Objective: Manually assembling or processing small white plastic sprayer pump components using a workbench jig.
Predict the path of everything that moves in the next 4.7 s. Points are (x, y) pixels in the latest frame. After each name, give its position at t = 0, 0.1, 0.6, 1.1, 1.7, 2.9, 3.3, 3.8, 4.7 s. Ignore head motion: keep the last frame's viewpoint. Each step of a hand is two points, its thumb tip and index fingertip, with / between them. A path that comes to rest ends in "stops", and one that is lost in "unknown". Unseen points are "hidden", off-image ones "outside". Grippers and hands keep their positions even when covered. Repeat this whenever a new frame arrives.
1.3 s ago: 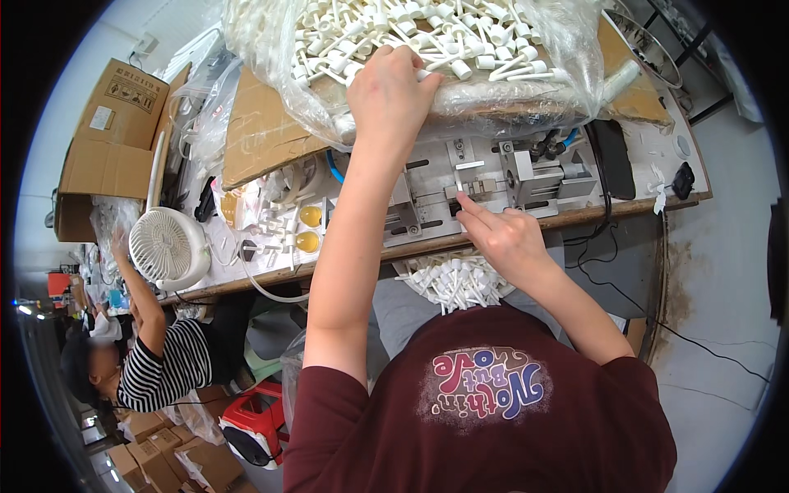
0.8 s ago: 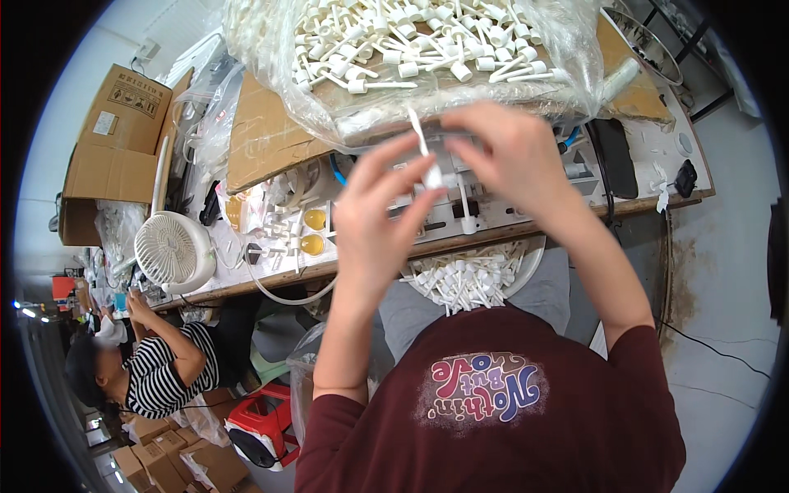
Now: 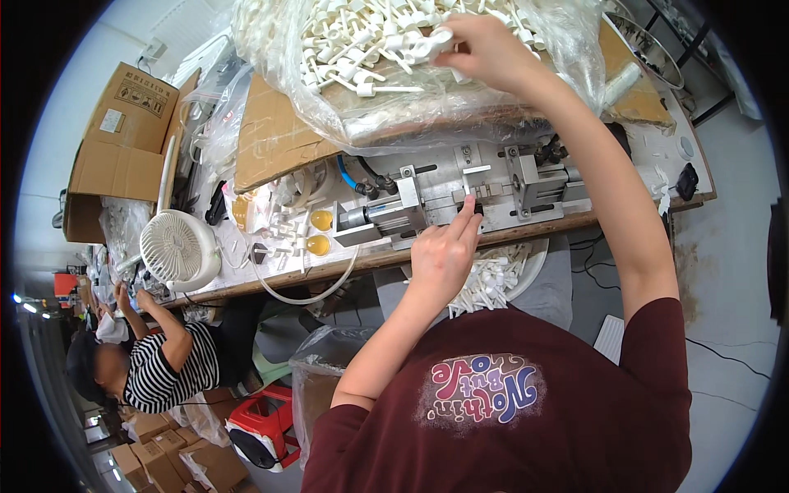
white plastic pump part: (467, 190) (466, 190) (467, 226) hidden hidden hidden hidden hidden hidden
bunch of white plastic pump parts: (428, 46) (450, 30) (480, 41) (533, 136) (546, 183) (513, 242) (540, 222) (540, 206) (464, 187)
white plastic pump part: hidden hidden hidden (441, 174) (468, 195) (469, 201) hidden hidden hidden
white plastic pump part: hidden hidden hidden hidden hidden (502, 220) (469, 204) (467, 197) hidden
left hand: (475, 238)/(475, 220) (475, 238)/(475, 220) (441, 156)/(416, 117) (450, 215)/(436, 170) (476, 239)/(474, 218) (498, 251)/(492, 224) (475, 245)/(475, 226) (478, 237)/(474, 216) (397, 98)/(391, 86)
right hand: (436, 58)/(439, 48) (444, 50)/(452, 46) (472, 63)/(466, 58) (528, 143)/(521, 137) (552, 176)/(541, 170) (512, 237)/(503, 206) (526, 215)/(519, 189) (519, 232)/(534, 198) (475, 232)/(472, 217)

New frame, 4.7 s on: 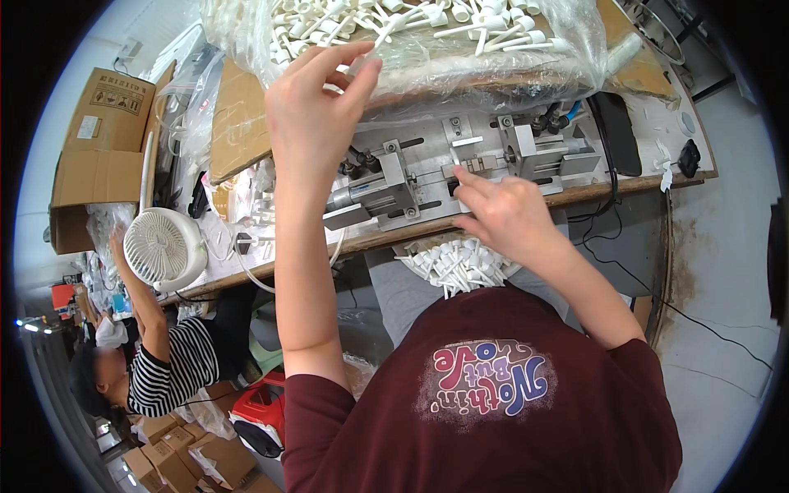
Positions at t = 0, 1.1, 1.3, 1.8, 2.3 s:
white plastic pump part: (386, 32) (457, 164) (462, 190) hidden hidden
bunch of white plastic pump parts: hidden outside (488, 22) (524, 143) (545, 152)
white plastic pump part: hidden hidden hidden (474, 208) (460, 168)
left hand: (376, 67)/(368, 54) (471, 215)/(469, 193) (471, 200)/(465, 169) (466, 240)/(466, 196) (472, 215)/(471, 194)
right hand: (469, 209)/(466, 193) (463, 13)/(467, 9) (493, 29)/(476, 20) (532, 130)/(510, 136) (553, 139)/(524, 138)

